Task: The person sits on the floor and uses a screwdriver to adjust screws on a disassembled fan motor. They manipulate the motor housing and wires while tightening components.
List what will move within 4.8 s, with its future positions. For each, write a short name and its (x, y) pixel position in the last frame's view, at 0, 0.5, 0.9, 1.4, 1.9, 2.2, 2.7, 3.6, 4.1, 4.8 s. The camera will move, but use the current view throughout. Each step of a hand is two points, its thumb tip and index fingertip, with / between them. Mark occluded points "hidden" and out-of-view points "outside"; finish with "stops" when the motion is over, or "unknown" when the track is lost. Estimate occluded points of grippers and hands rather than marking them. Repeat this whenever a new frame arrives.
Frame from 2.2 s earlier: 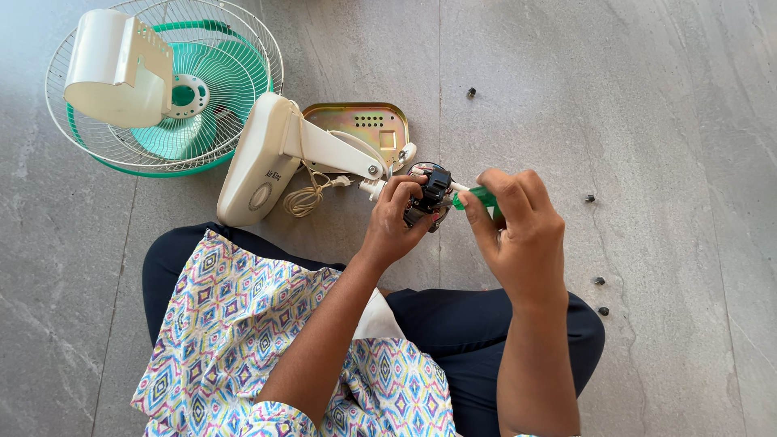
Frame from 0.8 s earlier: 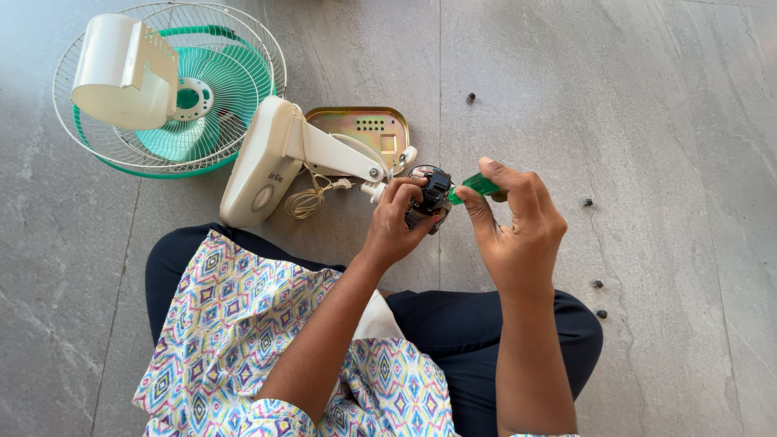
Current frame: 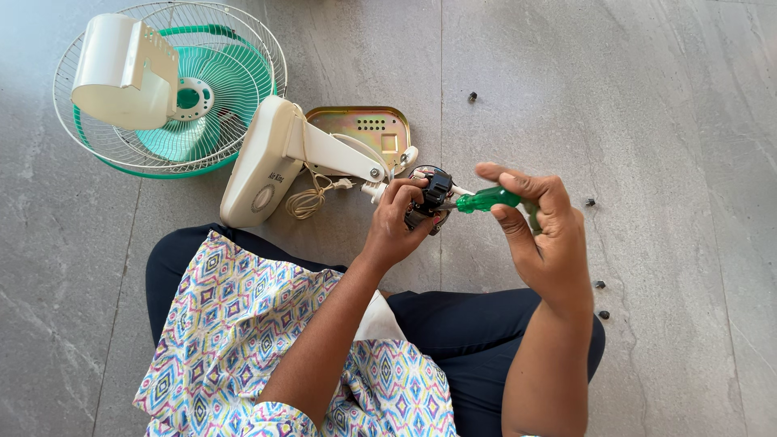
green-handled screwdriver: (484, 200) (486, 198) (475, 195) (486, 200) (483, 209) (485, 207) (482, 206) (479, 201) (454, 208) (481, 202)
right hand: (492, 202)/(501, 186) (471, 186)/(514, 196) (468, 196)/(472, 169) (467, 198)/(494, 183) (458, 193)/(492, 205) (468, 206)/(489, 178) (469, 214)/(489, 191) (460, 184)/(491, 204) (456, 223)/(450, 197) (472, 193)/(498, 188)

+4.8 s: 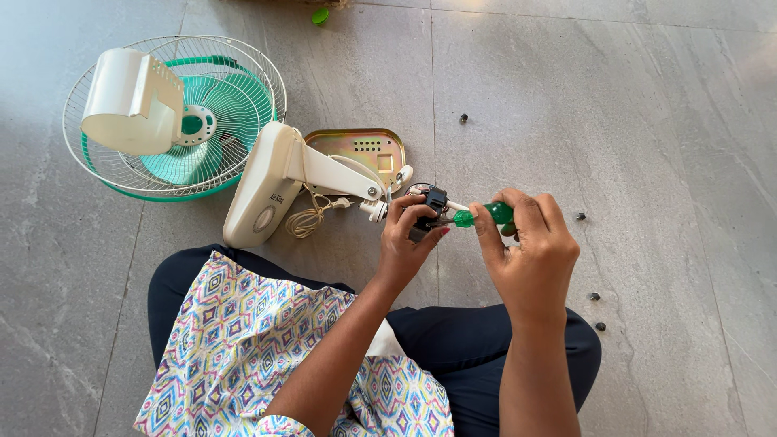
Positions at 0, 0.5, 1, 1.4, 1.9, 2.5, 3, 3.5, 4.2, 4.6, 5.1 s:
green-handled screwdriver: (482, 216) (486, 222) (477, 224) (463, 209) (485, 205) (478, 212) (462, 218) (448, 223) (462, 216) hidden hidden
left hand: (446, 229)/(432, 214) (442, 236)/(428, 209) (443, 239)/(430, 211) (438, 234)/(430, 210) (437, 238)/(428, 215) (435, 246)/(429, 217) (429, 250)/(428, 220) stops
right hand: (473, 208)/(498, 203) (468, 204)/(494, 200) (470, 231)/(482, 208) (444, 203)/(467, 191) (481, 175)/(505, 190) (461, 217)/(488, 195) (463, 220)/(469, 222) (474, 215)/(486, 221) (470, 210)/(493, 221) (473, 228)/(476, 224) (438, 222)/(445, 230)

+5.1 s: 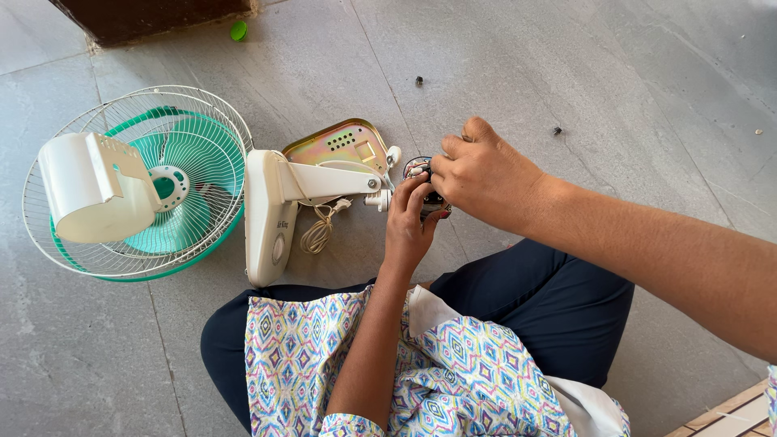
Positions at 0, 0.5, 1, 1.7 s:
right hand: (455, 182)/(464, 186) (476, 172)/(484, 171) (463, 194)/(467, 189) (469, 185)/(479, 186)

